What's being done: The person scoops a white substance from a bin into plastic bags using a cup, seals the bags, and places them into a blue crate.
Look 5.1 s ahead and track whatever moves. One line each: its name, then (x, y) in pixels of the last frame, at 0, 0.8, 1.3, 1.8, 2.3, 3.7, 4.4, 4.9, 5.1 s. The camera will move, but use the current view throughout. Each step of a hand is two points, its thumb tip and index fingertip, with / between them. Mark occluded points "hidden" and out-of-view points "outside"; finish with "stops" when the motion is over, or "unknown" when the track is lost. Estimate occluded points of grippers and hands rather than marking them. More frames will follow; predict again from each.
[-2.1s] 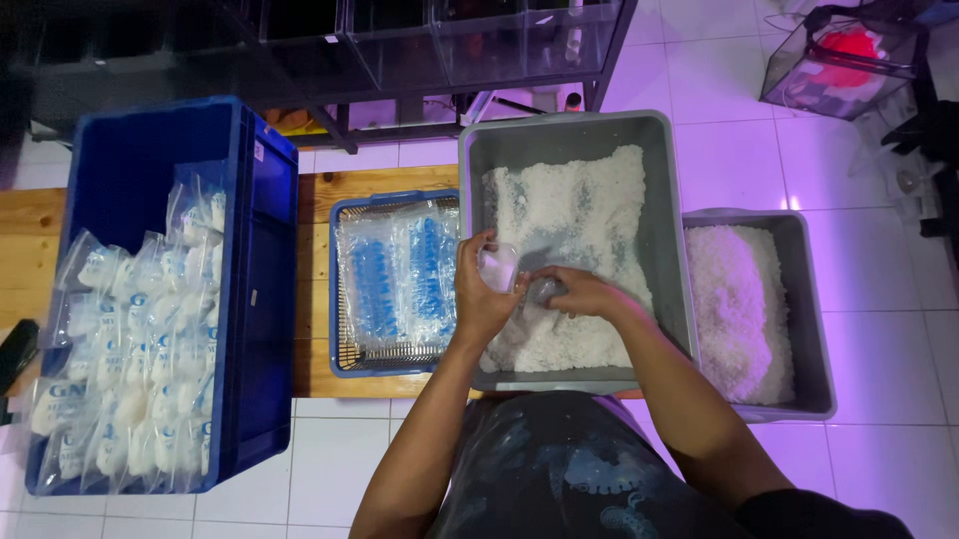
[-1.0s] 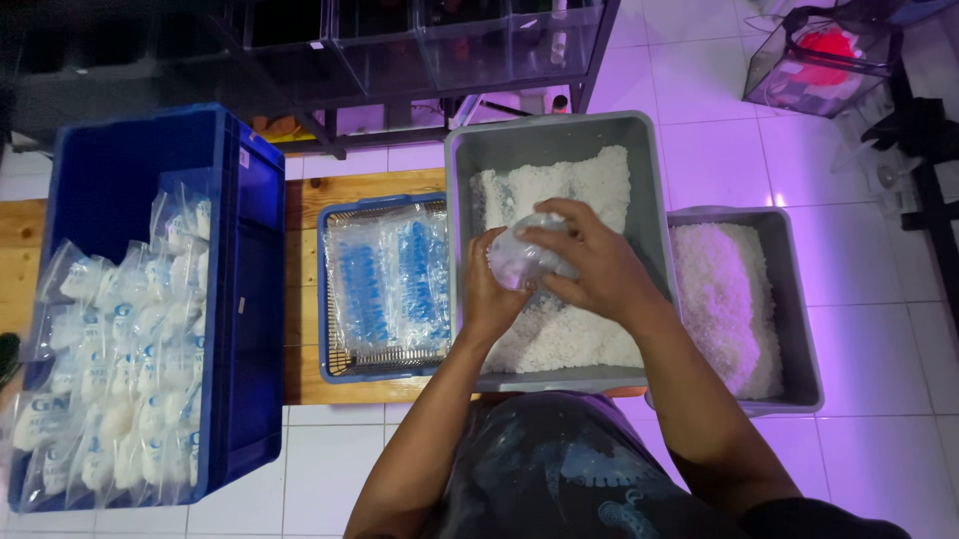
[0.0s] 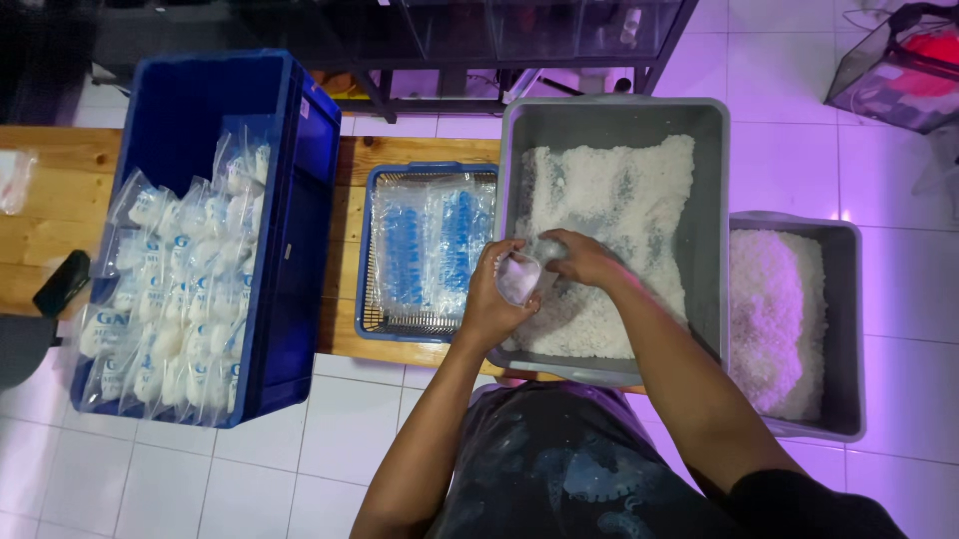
clear plastic cup: (548, 253) (618, 230) (603, 243) (634, 233) (632, 275) (651, 216) (601, 282) (661, 230) (642, 226)
clear plastic bag with blue print: (518, 279) (571, 261) (561, 263) (564, 254) (572, 255) (577, 256) (568, 253) (587, 253) (587, 254)
left hand: (539, 299)/(521, 243) (591, 284)/(572, 224) (579, 283)/(564, 228) (582, 273)/(568, 220) (591, 272)/(577, 222) (594, 274)/(580, 221) (588, 266)/(572, 218) (602, 274)/(591, 222) (606, 271)/(594, 221)
right hand: (541, 268)/(540, 237) (607, 252)/(627, 195) (605, 261)/(594, 215) (645, 250)/(633, 214) (630, 292)/(622, 261) (654, 240)/(649, 194) (600, 300)/(597, 266) (653, 241)/(672, 192) (628, 248)/(653, 191)

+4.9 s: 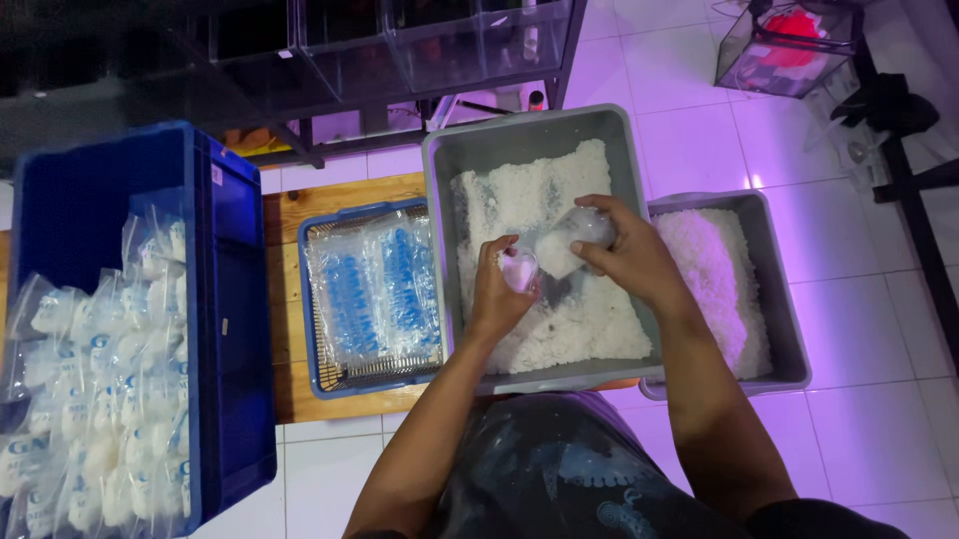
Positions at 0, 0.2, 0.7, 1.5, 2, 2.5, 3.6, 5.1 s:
clear plastic cup: (577, 237) (558, 238) (532, 256) (494, 231) (496, 282) (531, 292) (532, 247) (534, 240)
clear plastic bag with blue print: (518, 269) (519, 270) (509, 274) (468, 270) (457, 283) (479, 282) (509, 274) (509, 270)
left hand: (536, 286)/(515, 239) (540, 283)/(518, 238) (533, 286)/(506, 243) (491, 287)/(465, 238) (479, 296)/(452, 251) (503, 295)/(473, 252) (535, 285)/(501, 237) (531, 284)/(496, 233)
right hand: (572, 249)/(580, 200) (550, 260)/(560, 203) (540, 271)/(525, 231) (497, 248)/(490, 212) (497, 298)/(478, 268) (528, 298)/(525, 266) (520, 260)/(534, 215) (526, 251)/(538, 206)

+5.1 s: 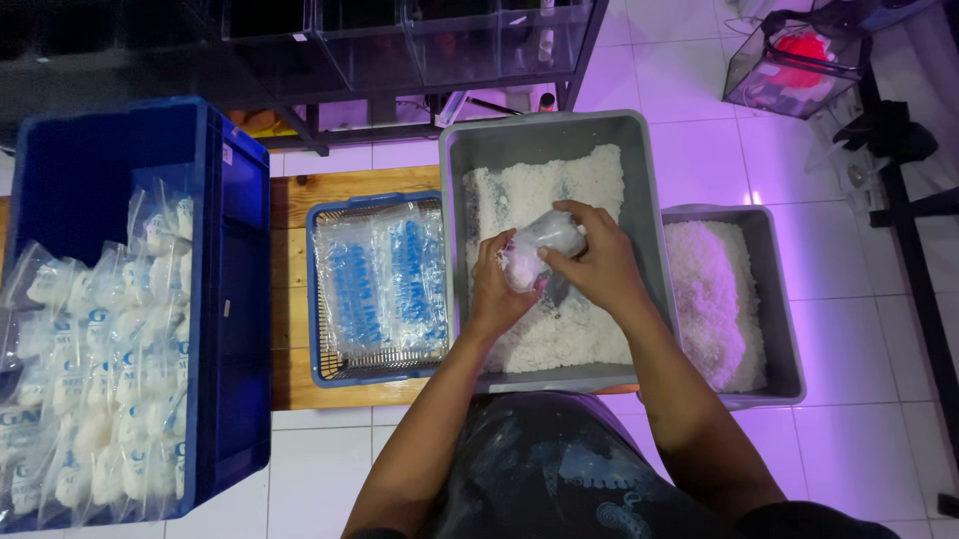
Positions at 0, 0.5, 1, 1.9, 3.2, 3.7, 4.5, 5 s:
clear plastic cup: (553, 240) (577, 256) (579, 257) (584, 258) hidden hidden hidden hidden
clear plastic bag with blue print: (521, 268) (524, 270) (523, 272) (514, 265) (523, 274) (524, 275) (530, 280) (541, 277)
left hand: (542, 284)/(512, 230) (526, 297)/(522, 232) (532, 294)/(513, 221) (510, 303)/(491, 226) (534, 310)/(530, 271) (537, 314)/(531, 273) (536, 306)/(517, 248) (523, 266)/(517, 264)
right hand: (543, 250)/(558, 206) (559, 271)/(581, 236) (544, 263)/(556, 214) (519, 286)/(520, 282) (555, 252)/(557, 218) (556, 243)/(567, 214) (549, 248)/(548, 247) (556, 246)/(557, 245)

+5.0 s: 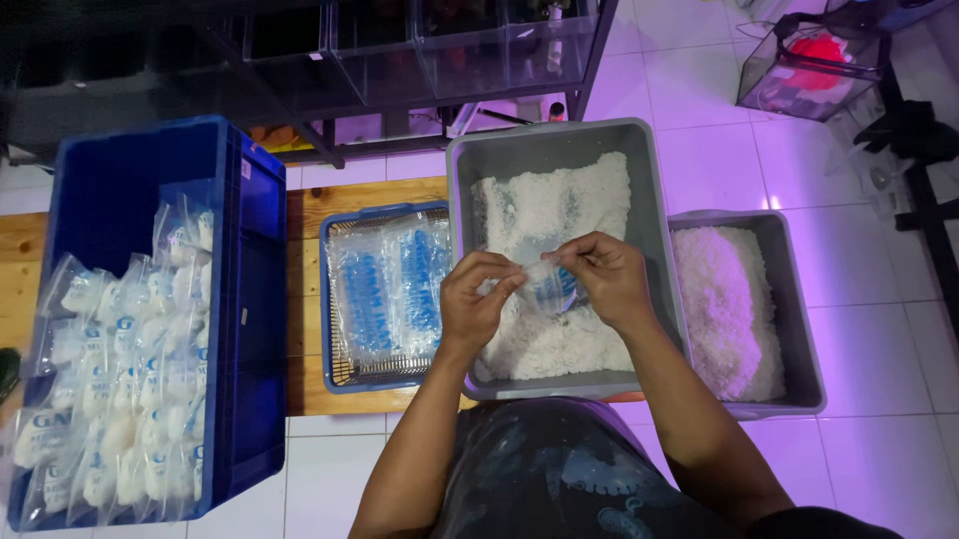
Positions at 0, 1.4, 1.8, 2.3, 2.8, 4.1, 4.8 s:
clear plastic bag with blue print: (542, 284) (544, 293) (542, 296) (540, 295) (537, 298) (480, 257) (507, 271)
left hand: (524, 274)/(518, 272) (543, 282)/(537, 281) (522, 277)/(531, 283) (511, 283)/(525, 280) (544, 323)/(512, 249) (495, 251)/(460, 235) (534, 276)/(498, 252)
right hand: (557, 254)/(558, 253) (549, 272)/(548, 272) (548, 275)/(545, 277) (548, 268)/(545, 273) (550, 274)/(549, 275) (566, 262)/(545, 257) (557, 257)/(526, 260)

